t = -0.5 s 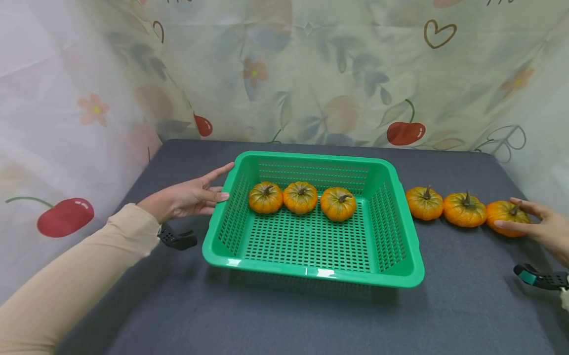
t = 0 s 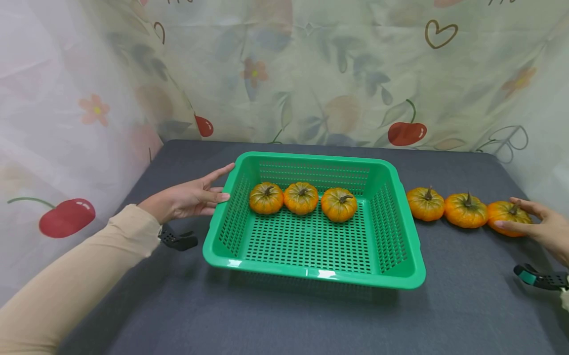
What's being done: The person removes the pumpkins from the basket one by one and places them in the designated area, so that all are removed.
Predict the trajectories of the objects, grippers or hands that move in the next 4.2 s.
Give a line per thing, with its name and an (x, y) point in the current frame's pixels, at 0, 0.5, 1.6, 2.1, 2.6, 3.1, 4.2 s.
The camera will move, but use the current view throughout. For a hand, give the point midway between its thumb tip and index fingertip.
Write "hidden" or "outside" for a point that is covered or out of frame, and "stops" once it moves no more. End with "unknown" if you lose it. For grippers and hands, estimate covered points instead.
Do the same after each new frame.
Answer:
right hand: (498, 204) (498, 204) (489, 154) (434, 143) (373, 158) (342, 173) (326, 200)

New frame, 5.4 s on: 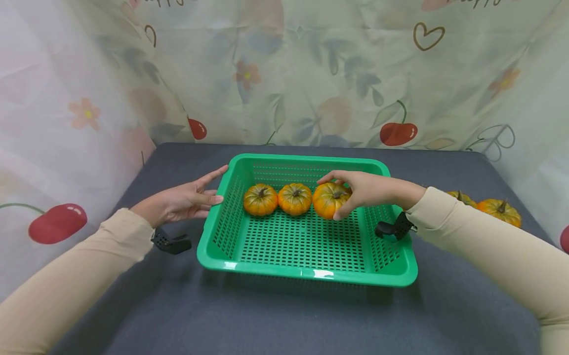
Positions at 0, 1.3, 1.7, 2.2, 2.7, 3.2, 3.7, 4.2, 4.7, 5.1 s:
small orange pumpkin: (332, 200) (419, 182) (443, 189) (445, 219) (431, 233) (427, 235) stops
right hand: (325, 200) (408, 177) (433, 181) (432, 209) (419, 227) (412, 229) (411, 230) (410, 230) (410, 230) (417, 227)

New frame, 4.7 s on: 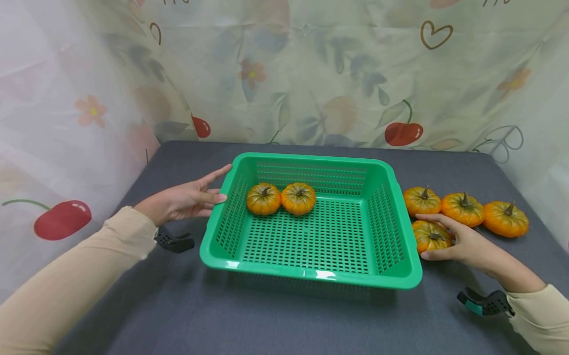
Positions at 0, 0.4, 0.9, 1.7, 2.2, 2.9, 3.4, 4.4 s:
right hand: (415, 231) (422, 228) (432, 212) (408, 160) (349, 158) (303, 179) (295, 191) (290, 207)

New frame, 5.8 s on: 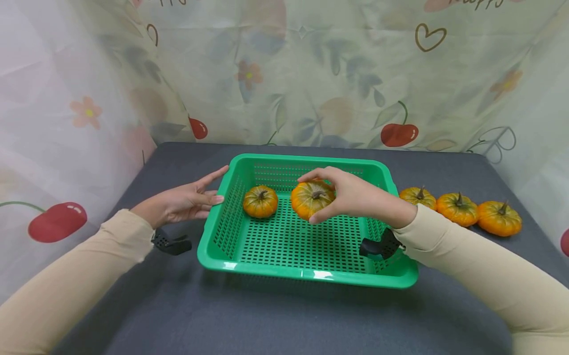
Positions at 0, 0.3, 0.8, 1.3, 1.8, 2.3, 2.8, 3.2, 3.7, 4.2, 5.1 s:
small orange pumpkin: (312, 200) (329, 189) (358, 180) (395, 182) (428, 198) (458, 209) (474, 223) (474, 233) (470, 240) (470, 241) hidden
right hand: (303, 201) (319, 190) (346, 179) (385, 178) (416, 189) (444, 201) (457, 211) (460, 220) (456, 227) (455, 227) unknown

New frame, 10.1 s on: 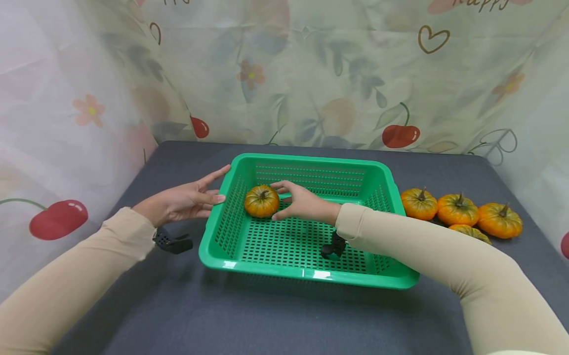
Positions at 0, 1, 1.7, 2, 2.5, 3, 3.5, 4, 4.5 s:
small orange pumpkin: (261, 201) (261, 205) (263, 206) (264, 195) (270, 188) (300, 191) (334, 189) (378, 179) (433, 175)
right hand: (272, 200) (261, 205) (261, 205) (262, 197) (266, 189) (294, 193) (322, 192) (366, 179) (420, 172)

